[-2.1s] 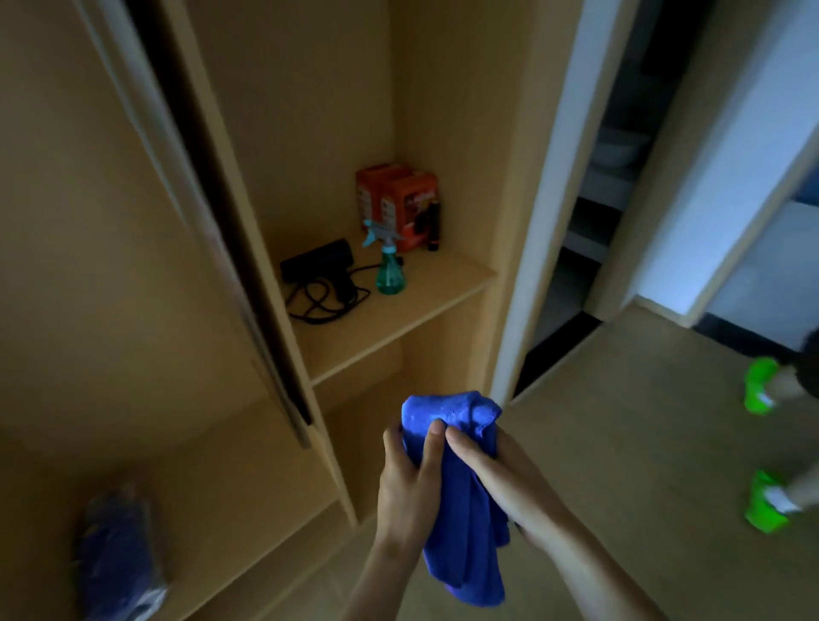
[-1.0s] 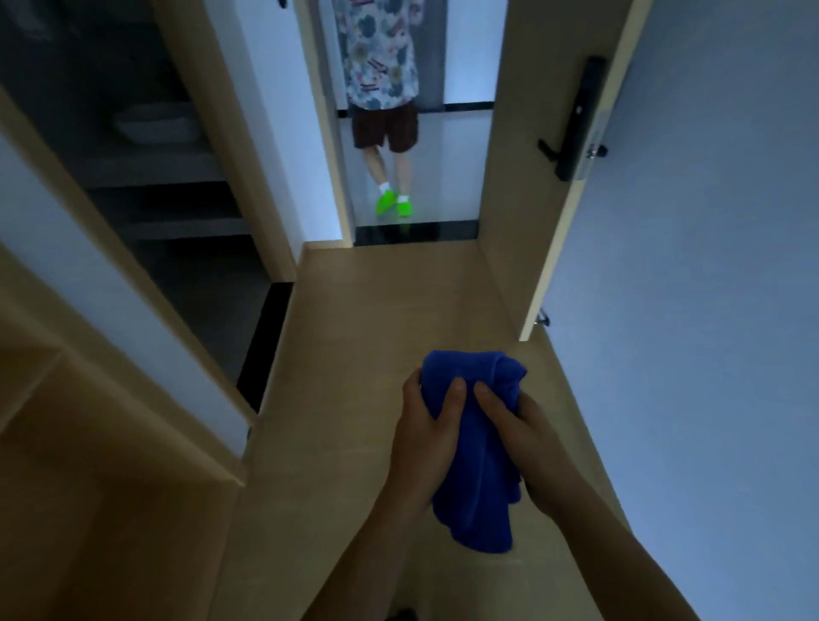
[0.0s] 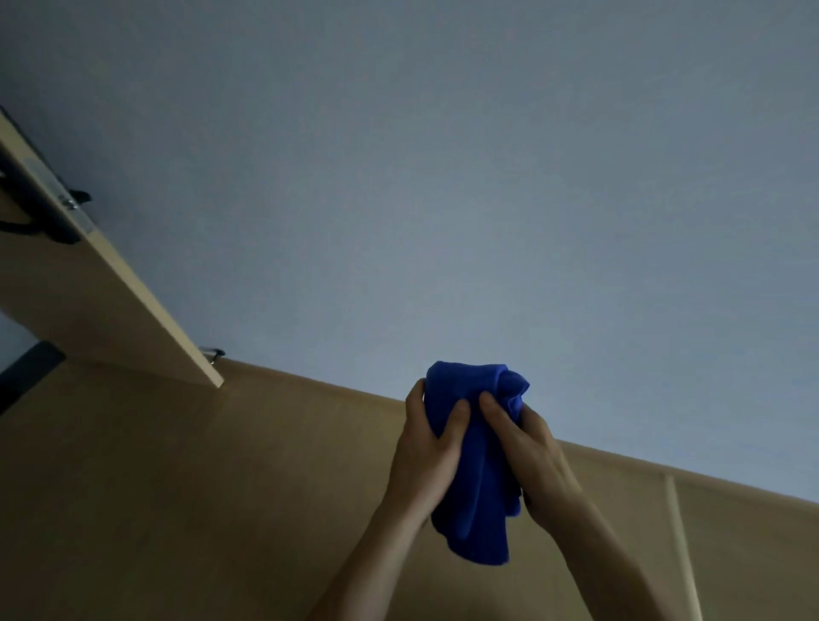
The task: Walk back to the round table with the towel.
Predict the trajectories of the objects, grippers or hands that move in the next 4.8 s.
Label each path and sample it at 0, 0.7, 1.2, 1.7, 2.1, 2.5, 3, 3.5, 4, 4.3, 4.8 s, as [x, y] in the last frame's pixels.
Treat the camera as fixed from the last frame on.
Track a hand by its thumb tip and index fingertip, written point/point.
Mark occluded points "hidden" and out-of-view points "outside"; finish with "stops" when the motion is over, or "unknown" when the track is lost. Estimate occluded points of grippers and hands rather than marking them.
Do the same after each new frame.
blue towel: [475, 457] outside outside outside outside outside outside hidden hidden hidden hidden
left hand: [466, 398]/[443, 377] outside outside outside outside outside unknown
right hand: [481, 396]/[472, 408] outside outside outside outside outside unknown

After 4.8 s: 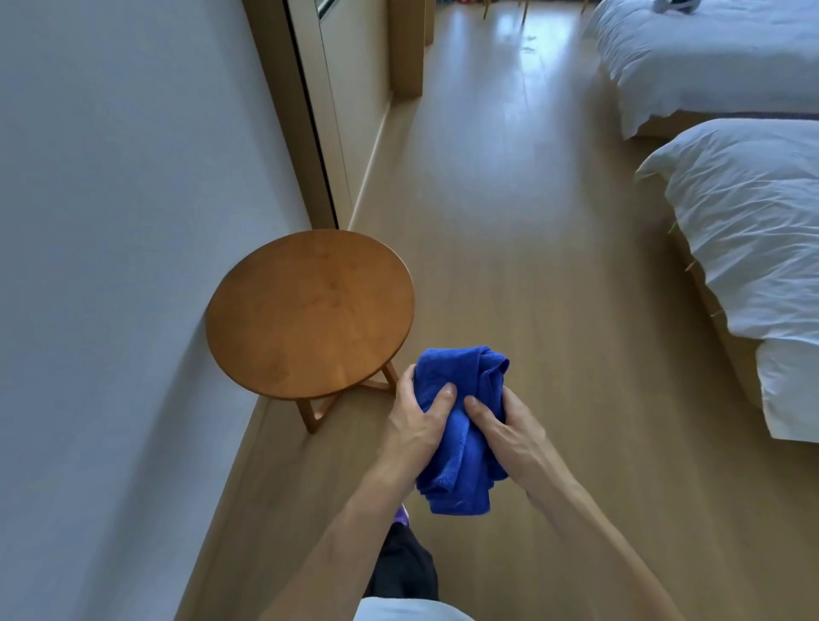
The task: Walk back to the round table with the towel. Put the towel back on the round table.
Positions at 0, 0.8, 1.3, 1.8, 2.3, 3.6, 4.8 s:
blue towel: [461, 429] [402, 249] [371, 231] [340, 239] [343, 244] [337, 304] [335, 306]
left hand: [452, 381]/[427, 361] [383, 224]/[360, 233] [343, 217]/[323, 234] [312, 231]/[296, 248] [311, 244]/[301, 262] [318, 312]/[312, 325] [322, 316]/[302, 316]
right hand: [469, 392]/[465, 386] [398, 223]/[397, 229] [356, 210]/[361, 216] [323, 224]/[328, 225] [326, 238]/[327, 240] [336, 279]/[326, 273] [333, 300]/[314, 291]

